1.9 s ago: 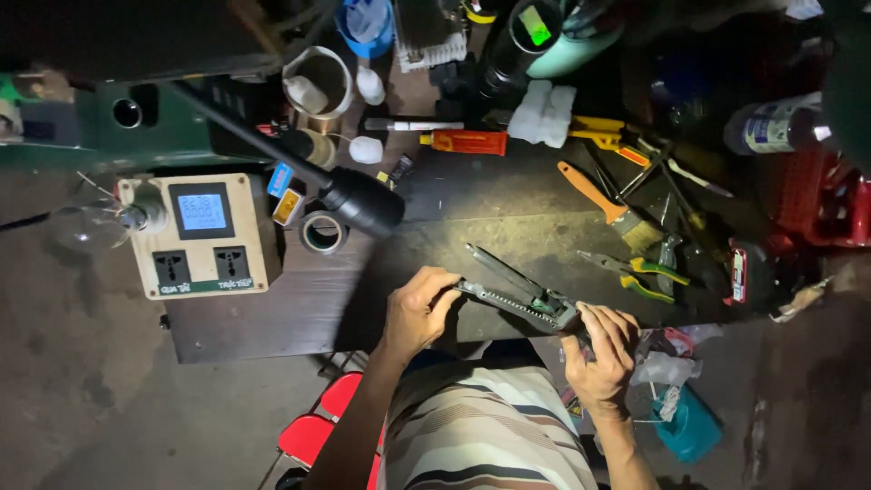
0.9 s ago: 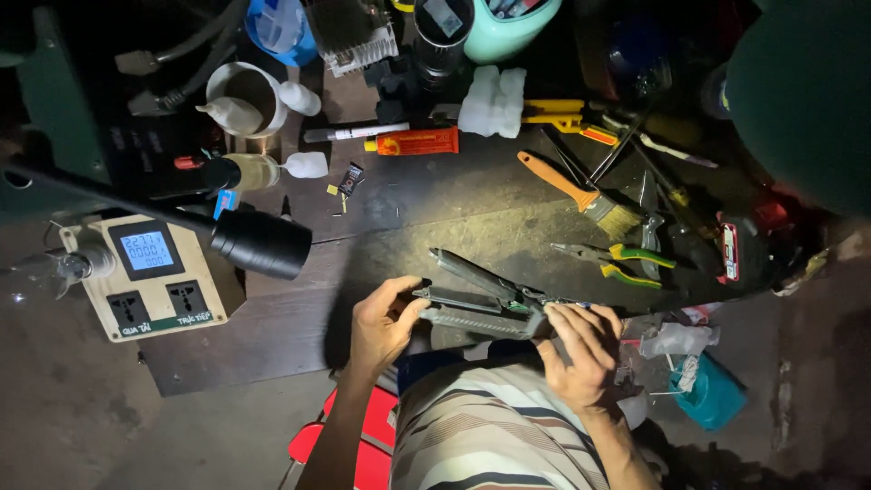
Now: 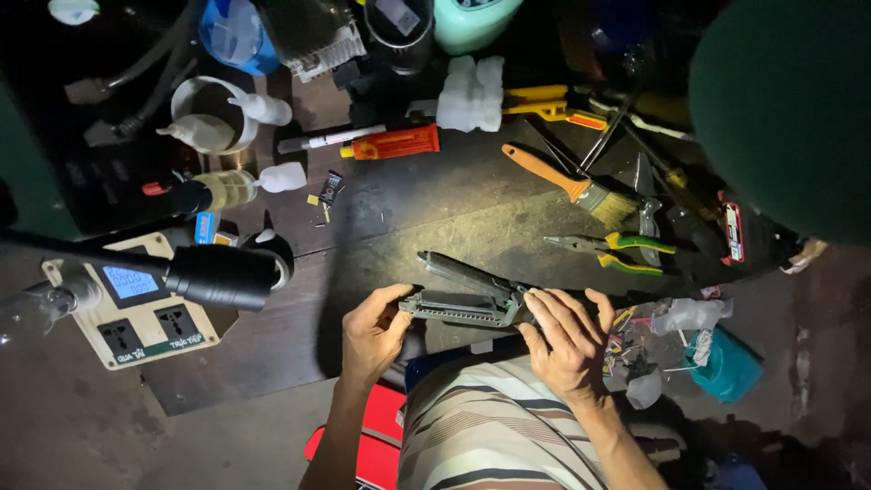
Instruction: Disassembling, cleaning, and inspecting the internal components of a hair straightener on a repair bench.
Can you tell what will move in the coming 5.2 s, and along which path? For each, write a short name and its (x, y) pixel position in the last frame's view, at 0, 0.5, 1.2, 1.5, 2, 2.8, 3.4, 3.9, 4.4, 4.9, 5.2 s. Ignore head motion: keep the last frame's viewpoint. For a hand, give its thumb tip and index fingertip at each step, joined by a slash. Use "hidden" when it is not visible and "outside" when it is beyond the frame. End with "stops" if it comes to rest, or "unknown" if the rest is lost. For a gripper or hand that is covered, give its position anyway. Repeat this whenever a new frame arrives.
dark grey hair straightener: (508, 306) (512, 306) (508, 303) (502, 301) (489, 307) (512, 304) (458, 314) (545, 305) (521, 310) (495, 314) (488, 327)
left hand: (406, 312)/(411, 291) (408, 311)/(411, 292) (411, 310)/(410, 294) (401, 304)/(410, 297) (393, 306)/(396, 301) (409, 302)/(413, 294) (460, 325)/(426, 311) (521, 315)/(521, 320) (532, 333)/(516, 340) (520, 333)/(502, 366) (502, 356)/(482, 385)
right hand: (520, 321)/(525, 296) (529, 315)/(534, 294) (523, 312)/(529, 290) (517, 317)/(526, 290) (510, 317)/(519, 295) (546, 319)/(568, 287) (589, 321)/(593, 321) (587, 322)/(592, 301) (559, 322)/(579, 315) (534, 333)/(562, 336) (518, 360)/(528, 339)

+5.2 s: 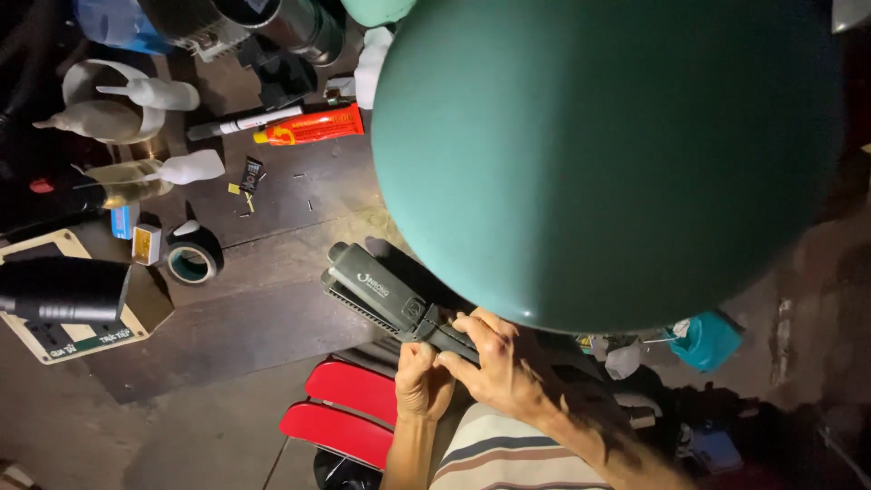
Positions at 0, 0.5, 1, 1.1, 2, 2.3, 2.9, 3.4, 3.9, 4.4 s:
dark grey hair straightener: (419, 318) (376, 326) (371, 326) (371, 326) (338, 331) (333, 336) (323, 331) stops
left hand: (434, 347)/(417, 374) (384, 350)/(398, 317) (382, 349)/(393, 316) (382, 350)/(393, 316) (368, 353)/(366, 321) (363, 356)/(360, 323) (355, 346)/(351, 318) stops
right hand: (442, 353)/(455, 332) (459, 394)/(467, 357) (448, 387)/(462, 351) (448, 387)/(460, 357) (429, 360)/(443, 322) (424, 363)/(433, 324) (438, 347)/(439, 317) (437, 337)/(435, 338) (439, 336)/(445, 343) (435, 337)/(438, 330)

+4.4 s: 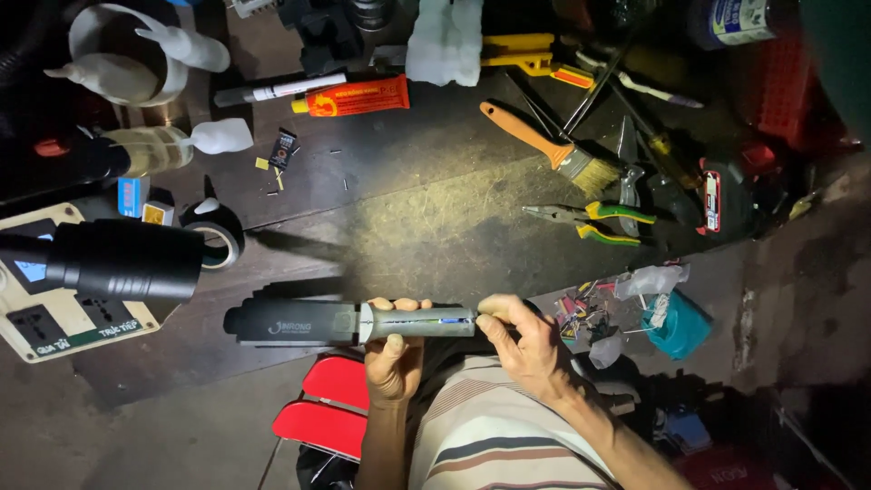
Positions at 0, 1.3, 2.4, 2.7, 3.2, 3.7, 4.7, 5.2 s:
long metal tweezers: (591, 94) (591, 94) (591, 94) (591, 94) (591, 94) (611, 94) (509, 316) (502, 327)
orange-handled paintbrush: (551, 148) (551, 148) (551, 148) (551, 148) (489, 180) stops
left hand: (396, 337)/(389, 310) (426, 328)/(394, 305) (414, 336)/(394, 311) (415, 332)/(398, 306) (418, 331)/(401, 305) (424, 333)/(405, 308) (424, 325)/(398, 302) (430, 337)/(391, 317)
right hand: (483, 321)/(481, 314) (459, 318)/(457, 307) (535, 256)/(537, 245) (580, 171)/(606, 140) (547, 185)/(542, 202) (581, 110)/(579, 123) (475, 316)/(489, 315) (462, 320)/(476, 325)

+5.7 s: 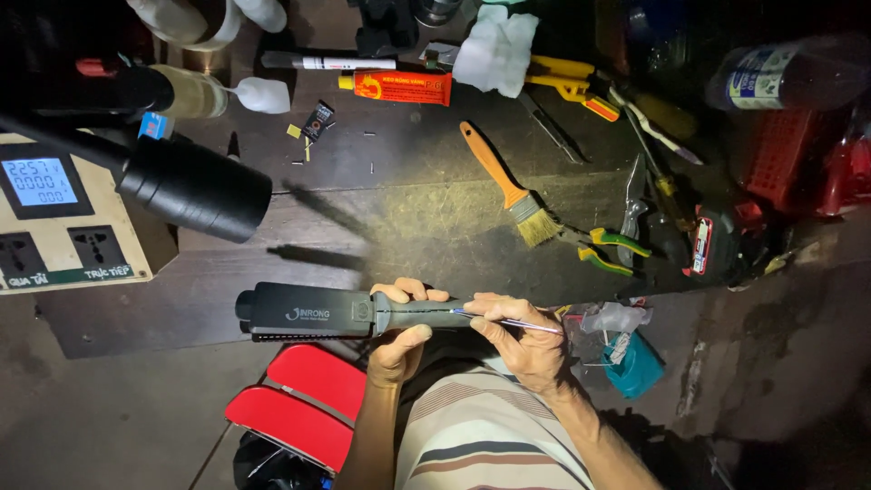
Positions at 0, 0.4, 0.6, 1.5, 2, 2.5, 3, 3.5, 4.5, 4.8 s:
long metal tweezers: (509, 320) (505, 321) (503, 320) (509, 321) (525, 318) (518, 318) (511, 319) (511, 322) (529, 313) (526, 314)
left hand: (434, 330)/(396, 305) (433, 331)/(397, 308) (431, 330)/(396, 309) (420, 334)/(389, 311) (397, 327)/(396, 300) (434, 337)/(402, 312) (437, 338)/(402, 314) (433, 339)/(402, 314) (430, 326)/(400, 305) (413, 304)/(400, 303)
right hand: (470, 317)/(486, 319) (468, 319)/(481, 319) (466, 314)/(480, 318) (475, 322)/(489, 323) (486, 318)/(499, 319) (480, 318)/(491, 319) (471, 322)/(482, 322) (476, 317)/(483, 320) (463, 319)/(469, 307) (461, 316)/(466, 311)

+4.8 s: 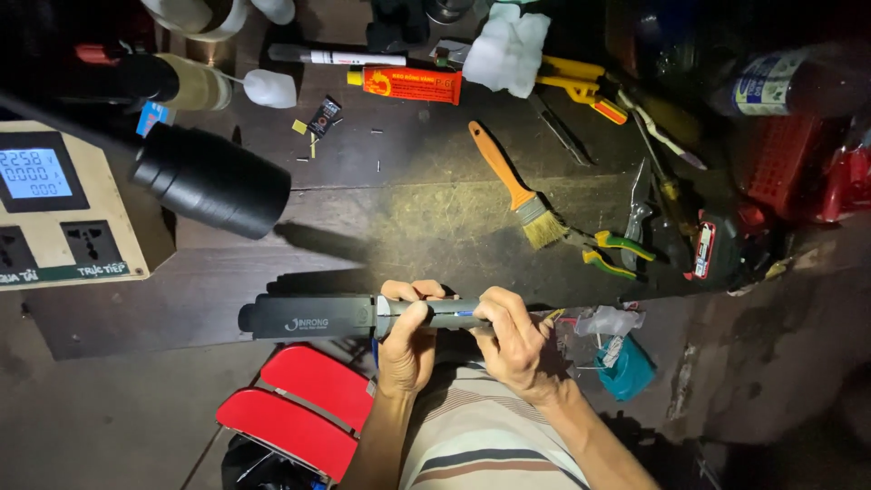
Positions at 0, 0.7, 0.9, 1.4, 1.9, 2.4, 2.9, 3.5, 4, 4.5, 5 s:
long metal tweezers: (539, 314) (537, 312) (536, 312) (541, 310) (521, 324) (518, 327) (513, 326) (516, 325) (505, 348) (512, 335) (512, 328)
right hand: (470, 317)/(476, 311) (470, 331)/(484, 307) (546, 305)/(521, 299) (518, 309)/(528, 311) (489, 324)/(507, 320) (482, 326)/(495, 318) (482, 317)/(490, 316) (487, 319)/(494, 318) (483, 334)/(480, 332) (480, 333)/(494, 329) (478, 320)/(495, 327)

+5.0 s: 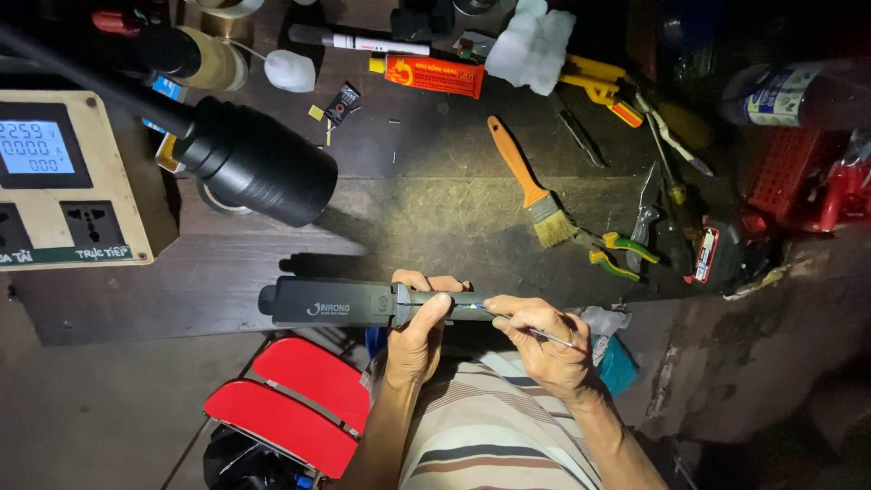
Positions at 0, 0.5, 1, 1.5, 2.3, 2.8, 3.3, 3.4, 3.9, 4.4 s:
dark grey hair straightener: (396, 305) (396, 304) (397, 305) (397, 303) (395, 302) (408, 286) (406, 278) (407, 278) (409, 278) (409, 269)
long metal tweezers: (529, 328) (561, 315) (561, 324) (527, 348) (552, 325) (520, 324) hidden hidden hidden hidden
left hand: (450, 297)/(421, 291) (449, 297)/(420, 292) (448, 297)/(420, 291) (445, 299)/(425, 292) (442, 299)/(422, 291) (457, 278)/(437, 283) (451, 269)/(445, 266) (448, 278)/(449, 267) (453, 295)/(441, 251) (431, 293)/(423, 259)
right hand: (495, 319)/(512, 326) (528, 306)/(547, 312) (522, 316)/(541, 324) (496, 335)/(498, 334) (519, 324)/(540, 320) (500, 312)/(501, 300) (480, 309)/(470, 287) (480, 309)/(472, 286) (473, 309)/(473, 288) (445, 298)/(445, 280)

